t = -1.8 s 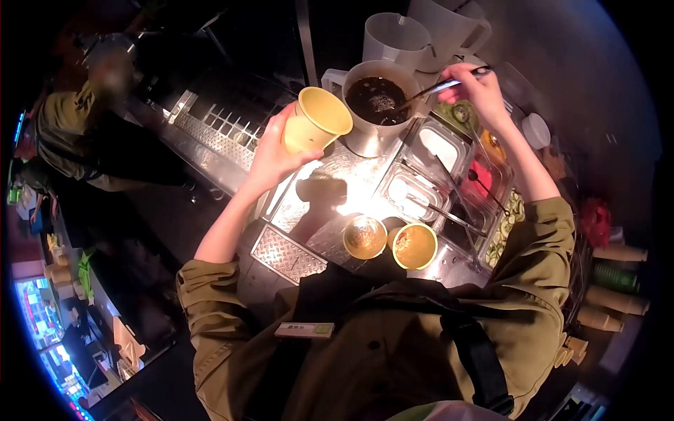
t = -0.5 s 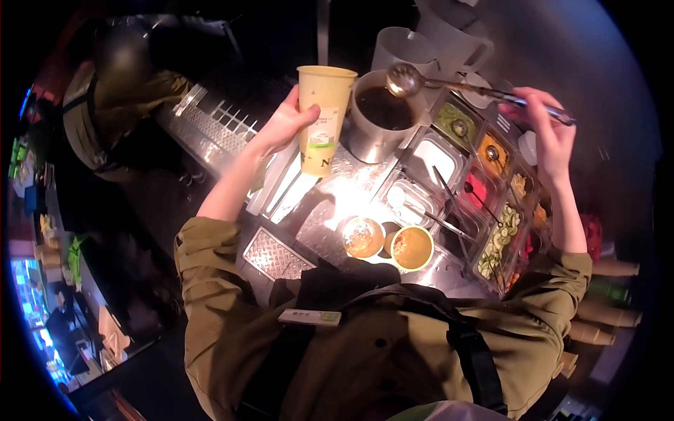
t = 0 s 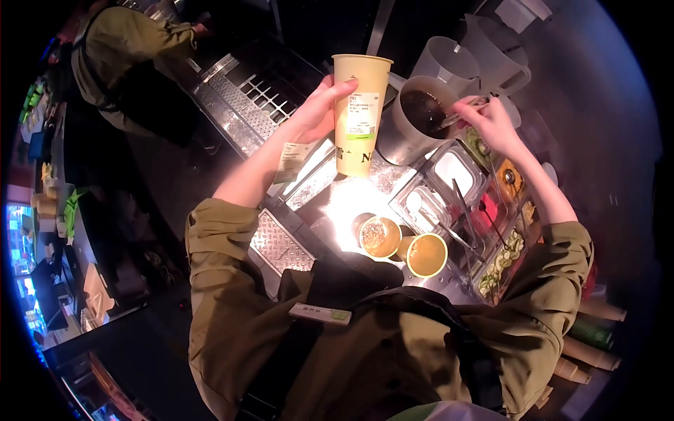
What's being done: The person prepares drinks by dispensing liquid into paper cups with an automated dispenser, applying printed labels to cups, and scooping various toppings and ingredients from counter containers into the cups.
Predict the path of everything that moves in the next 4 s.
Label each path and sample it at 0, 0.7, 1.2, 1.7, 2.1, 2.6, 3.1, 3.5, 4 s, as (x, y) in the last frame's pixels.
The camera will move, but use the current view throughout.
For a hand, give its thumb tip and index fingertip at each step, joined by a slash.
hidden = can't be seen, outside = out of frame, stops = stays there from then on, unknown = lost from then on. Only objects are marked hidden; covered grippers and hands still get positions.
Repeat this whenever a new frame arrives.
tall yellow paper cup: (358, 114) (371, 105) (378, 107) (382, 118) (294, 95) (259, 50) (284, 22) (291, 21) (300, 8)
long metal ladle: (455, 116) (499, 113) (527, 116) (549, 133) (461, 121) hidden hidden hidden hidden
left hand: (351, 81)/(360, 79) (383, 123)/(376, 74) (392, 122)/(391, 78) (398, 138)/(373, 60) (296, 100)/(275, 41) (254, 50)/(256, 11) (280, 25)/outside (290, 19)/outside (295, 21)/outside
right hand: (458, 107)/(454, 111) (556, 117)/(542, 115) (573, 128)/(559, 123) (603, 208)/(599, 183) (451, 137)/(453, 129) outside unknown

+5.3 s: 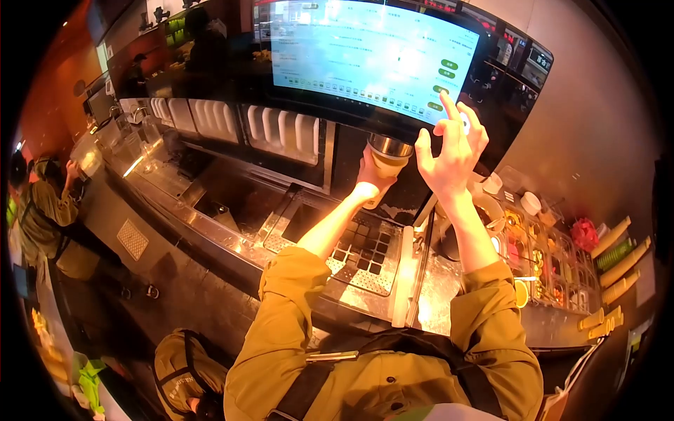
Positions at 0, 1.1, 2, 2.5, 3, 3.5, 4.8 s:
tall yellow paper cup: (384, 168) (375, 195) (368, 204) (369, 211) (369, 211) (369, 211) hidden
white and green printed label: hidden hidden hidden (360, 306) (552, 374) (612, 360) hidden
short yellow paper cup: hidden hidden hidden hidden hidden (636, 309) (633, 292)
left hand: (395, 179)/(370, 140) (386, 204)/(362, 171) (382, 214)/(362, 190) (356, 235)/(360, 232) (583, 319)/(585, 314) (624, 298)/(624, 297) (628, 285)/(628, 277)
right hand: (427, 133)/(440, 136) (463, 279)/(469, 278) (467, 293)/(472, 290) (405, 307)/(402, 302) (557, 373)/(553, 372) (610, 366)/(611, 362) (611, 299)/(611, 297)

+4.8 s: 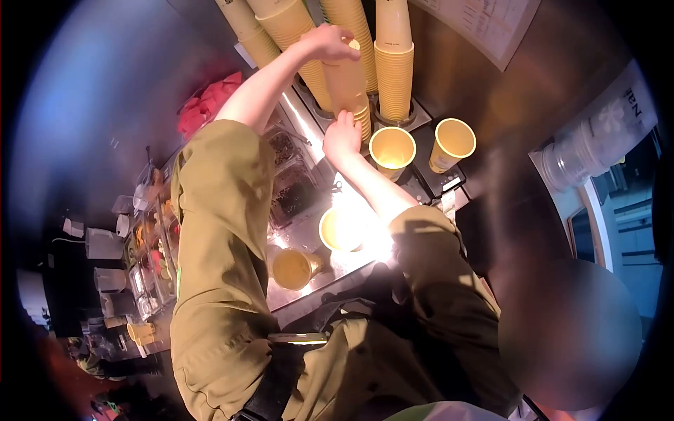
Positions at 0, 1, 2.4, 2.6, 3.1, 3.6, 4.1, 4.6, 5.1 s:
white and green printed label: hidden (113, 189) (230, 139) (222, 138) (232, 143) (227, 153) (223, 163) (215, 169) (212, 209)
short yellow paper cup: (344, 74) (92, 279) (207, 143) (201, 143) (209, 143) (217, 161) (200, 165) (192, 174) (198, 195)
thin metal topping spoon: hidden hidden (273, 157) (271, 158) (273, 160) (275, 140) (260, 134) (287, 144) (287, 144)
black topping scoop: hidden hidden (323, 191) (323, 191) (323, 191) (323, 191) (323, 191) (313, 187) (291, 196)
left hand: (355, 58)/(347, 37) (147, 195)/(100, 209) (221, 129)/(235, 129) (214, 127)/(230, 128) (225, 131)/(234, 128) (238, 172)/(233, 144) (213, 154)/(225, 147) (202, 160)/(213, 155) (211, 195)/(217, 175)
right hand: (333, 138)/(339, 129) (130, 172)/(150, 144) (284, 150)/(288, 148) (281, 151)/(283, 149) (277, 162)/(281, 160) (276, 136)/(282, 136) (269, 126)/(271, 125) (319, 196)/(321, 190) (298, 201)/(302, 200)

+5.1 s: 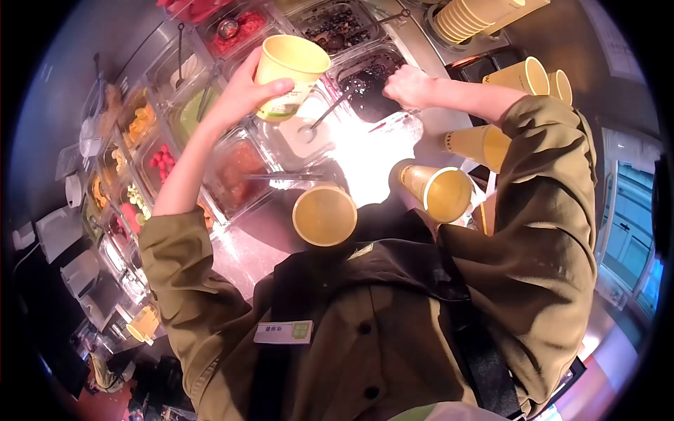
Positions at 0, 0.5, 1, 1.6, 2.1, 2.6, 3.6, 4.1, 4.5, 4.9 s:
white and green printed label: (280, 107) (296, 137) hidden hidden (197, 163) hidden hidden hidden hidden hidden
short yellow paper cup: (289, 76) (312, 112) (388, 100) (326, 78) (198, 155) (221, 151) (202, 202) (182, 333) (167, 322) (156, 313)
black topping scoop: (383, 88) (404, 89) (430, 73) (429, 77) (351, 85) (417, 97) stops
small metal topping spoon: (327, 113) (327, 113) (327, 113) (327, 113) (327, 113) (335, 105) (317, 109) (310, 110) stops
left hand: (292, 80)/(281, 46) (323, 128)/(331, 85) (404, 121)/(397, 82) (343, 124)/(299, 54) (164, 174)/(178, 152) (229, 174)/(194, 145) (220, 233)/(175, 221) (181, 341)/(180, 348) (158, 318)/(155, 327) (187, 321)/(180, 323)
right hand: (398, 96)/(402, 96) (414, 88)/(412, 95) (473, 72)/(463, 65) (461, 83)/(455, 83) (346, 101)/(344, 96) (361, 94)/(358, 92) (379, 95)/(380, 93) (230, 93)/(202, 84) (151, 420)/(127, 415) (128, 405)/(103, 399)

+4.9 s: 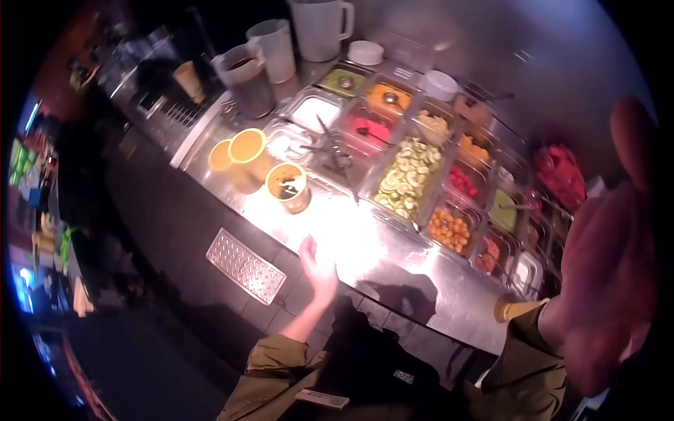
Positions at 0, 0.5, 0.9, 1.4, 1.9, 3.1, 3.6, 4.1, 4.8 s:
tall yellow paper cup: (584, 336) (584, 336) (584, 336) (584, 336) (584, 336) (573, 370) (551, 396) (458, 370) (389, 247)
tall yellow paper cup: (587, 351) (587, 351) (587, 351) (587, 351) (587, 351) (587, 351) (580, 394) (510, 343) (446, 276)
left hand: (329, 250)/(309, 236) (492, 348)/(495, 344) (524, 360)/(527, 347) (527, 399)/(529, 393) (536, 406)/(536, 400) (580, 387)/(582, 368) (564, 398)/(561, 388) (450, 399)/(454, 360) (471, 348)/(477, 331)
right hand: (596, 235)/(613, 199) (536, 398)/(542, 384) (523, 401)/(523, 396) (541, 384)/(542, 382) (563, 365)/(563, 364) (564, 392)/(578, 375) (577, 396)/(579, 382) (489, 371)/(501, 343) (504, 349)/(510, 347)

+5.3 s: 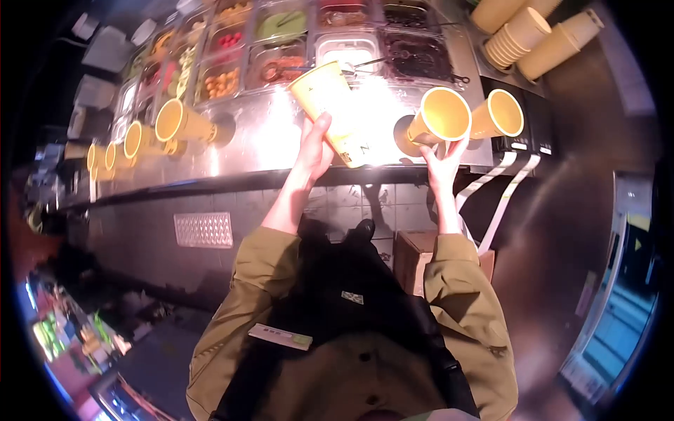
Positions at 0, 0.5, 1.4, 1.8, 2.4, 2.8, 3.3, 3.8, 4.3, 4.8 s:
tall yellow paper cup: (330, 111) (300, 105) (312, 97) stops
strip of printed labels: (480, 182) (480, 182) (492, 198) (500, 191) (502, 191) (495, 190) (495, 190) (495, 190) hidden hidden
white and green printed label: hidden hidden hidden (522, 237) (532, 233) (586, 150) (525, 83) (582, 66) hidden outside
short yellow paper cup: (523, 29) (523, 29) (523, 29) (523, 29) (523, 29) (523, 29) (522, 36) outside hidden outside
left hand: (325, 112)/(330, 98) (321, 112)/(293, 98) (508, 224)/(506, 230) (523, 219)/(527, 225) (530, 229)/(535, 232) (601, 127)/(597, 121) (549, 41)/(538, 19) unknown
right hand: (419, 147)/(462, 126) (442, 165)/(472, 153) (513, 245)/(517, 238) (531, 238)/(536, 236) (536, 242)/(540, 239) (597, 134)/(601, 125) (527, 68)/(526, 56) (591, 63)/(586, 56) unknown

